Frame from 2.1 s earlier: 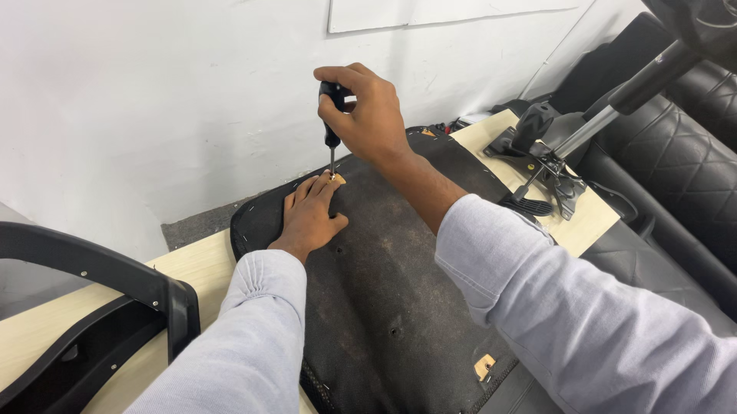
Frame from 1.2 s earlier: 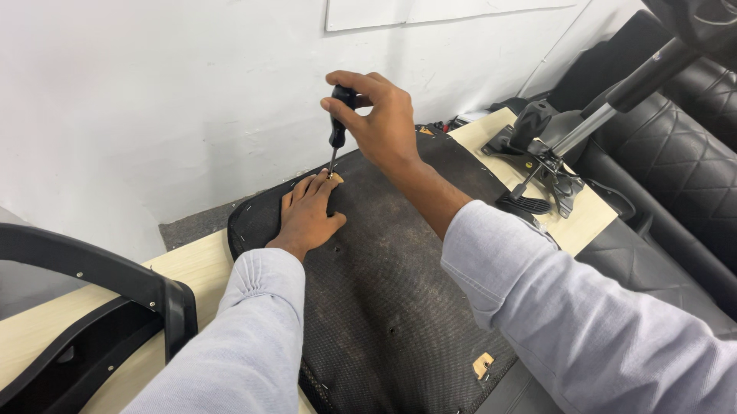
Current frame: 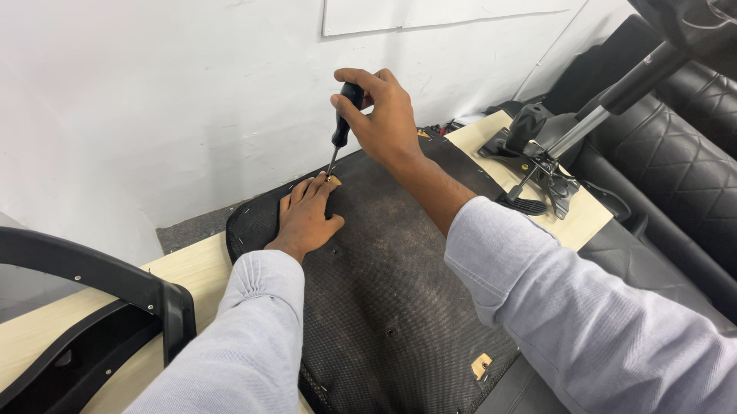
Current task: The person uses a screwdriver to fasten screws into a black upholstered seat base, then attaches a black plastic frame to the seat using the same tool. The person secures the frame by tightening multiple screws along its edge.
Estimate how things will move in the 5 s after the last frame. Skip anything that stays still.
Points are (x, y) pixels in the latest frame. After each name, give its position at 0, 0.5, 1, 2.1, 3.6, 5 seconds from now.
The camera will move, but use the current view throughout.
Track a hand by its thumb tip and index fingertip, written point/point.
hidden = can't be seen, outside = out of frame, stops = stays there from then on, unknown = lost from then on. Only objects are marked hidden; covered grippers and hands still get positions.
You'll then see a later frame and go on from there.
right hand: (334, 99)/(338, 77) (341, 100)/(344, 75) (342, 97)/(343, 75) (340, 95)/(346, 62) (335, 103)/(337, 72) (328, 95)/(325, 61)

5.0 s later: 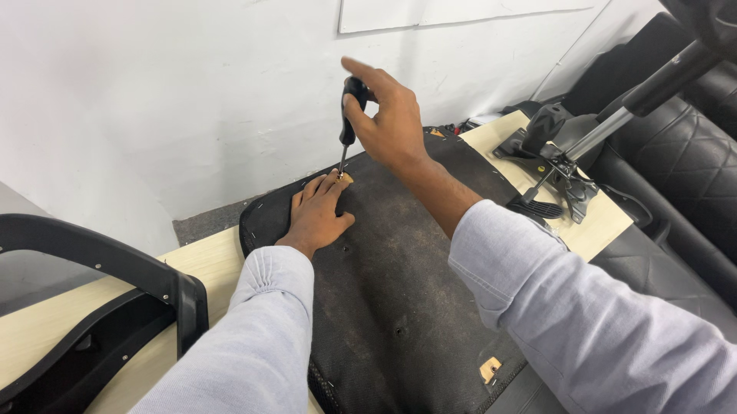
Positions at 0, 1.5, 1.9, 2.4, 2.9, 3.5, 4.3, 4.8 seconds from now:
right hand: (345, 92)/(343, 58) (345, 88)/(343, 68) (356, 80)/(354, 59) (360, 91)/(356, 62) (348, 94)/(350, 68) stops

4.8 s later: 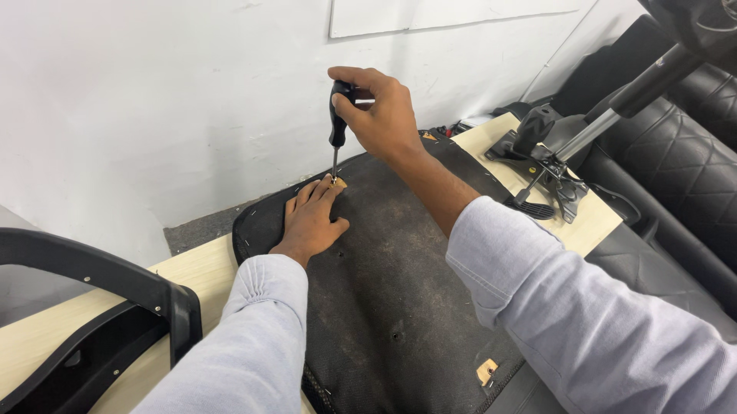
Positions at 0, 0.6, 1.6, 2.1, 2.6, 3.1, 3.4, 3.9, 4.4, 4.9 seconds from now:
right hand: (336, 96)/(331, 71) (340, 96)/(334, 72) (341, 94)/(335, 69) (342, 99)/(342, 71) (332, 98)/(337, 76) (337, 102)/(338, 75) (331, 105)/(334, 73) (337, 98)/(334, 71) (350, 98)/(347, 71) (331, 107)/(319, 71)

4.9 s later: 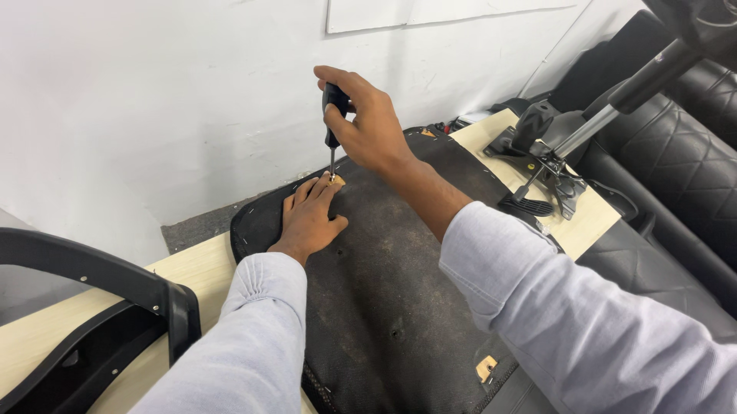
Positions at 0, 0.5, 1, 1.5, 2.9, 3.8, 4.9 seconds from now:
left hand: (341, 223)/(336, 185) (340, 225)/(337, 184) (341, 223)/(338, 183) (340, 222)/(338, 183) (339, 187)/(324, 167) (335, 187)/(329, 179) (334, 185)/(332, 181)
right hand: (329, 105)/(316, 68) (336, 87)/(333, 60) (317, 100)/(311, 65) (318, 98)/(314, 63) (334, 99)/(329, 71) (327, 111)/(331, 71) (316, 108)/(315, 82)

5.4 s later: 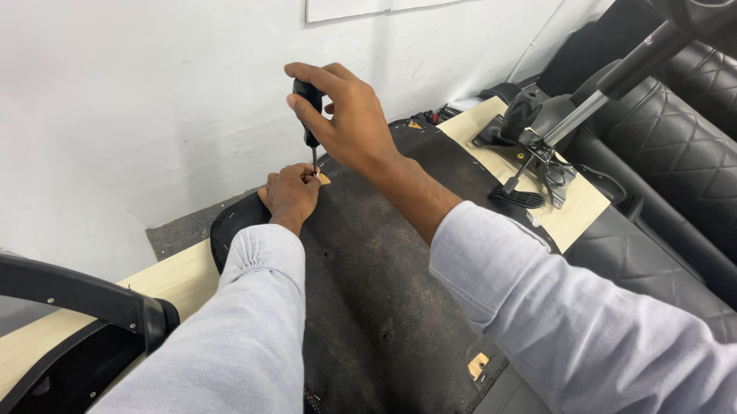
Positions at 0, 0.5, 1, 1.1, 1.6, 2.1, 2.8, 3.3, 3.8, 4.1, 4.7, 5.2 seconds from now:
left hand: (318, 182)/(315, 177) (318, 184)/(315, 175) (317, 188)/(315, 174) (317, 188)/(316, 173) (317, 188)/(315, 175) (318, 190)/(315, 174) (320, 192)/(315, 173) stops
right hand: (293, 100)/(290, 69) (298, 99)/(288, 68) (300, 97)/(291, 62) (299, 95)/(291, 62) (296, 94)/(287, 59) (296, 98)/(288, 58) (275, 99)/(278, 68) (280, 90)/(278, 63) (280, 86)/(277, 60) (295, 85)/(288, 49) (294, 79)/(286, 46) (279, 83)/(280, 54)

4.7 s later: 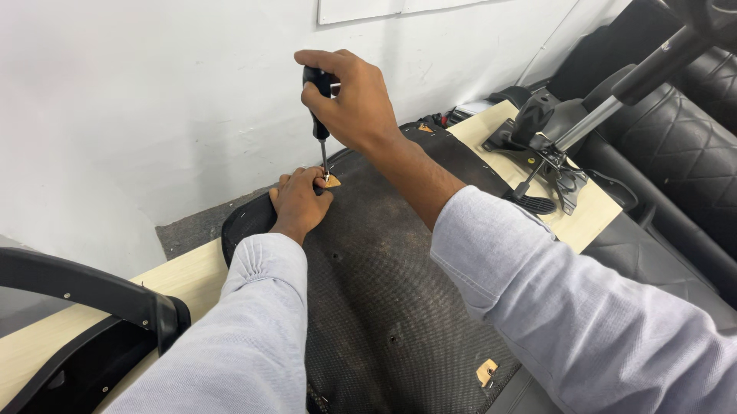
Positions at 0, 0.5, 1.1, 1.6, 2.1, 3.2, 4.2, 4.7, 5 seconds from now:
black-handled screwdriver: (320, 120) (313, 120) (316, 120) (311, 125) (315, 124) (321, 138) (316, 140) stops
small silver screw: (327, 177) (327, 177) (326, 176) (325, 177) (326, 178) (328, 189) (311, 196) stops
left hand: (327, 200)/(324, 175) (328, 201)/(324, 179) (327, 202)/(322, 176) (328, 202)/(323, 178) (327, 200)/(321, 175) (321, 220)/(305, 190) (311, 224)/(300, 196) stops
right hand: (305, 84)/(298, 52) (291, 89)/(293, 60) (294, 86)/(299, 62) (284, 96)/(289, 71) (295, 94)/(293, 60) (304, 112)/(299, 78) (316, 115)/(304, 74) (302, 105)/(298, 73) (305, 110)/(307, 71)

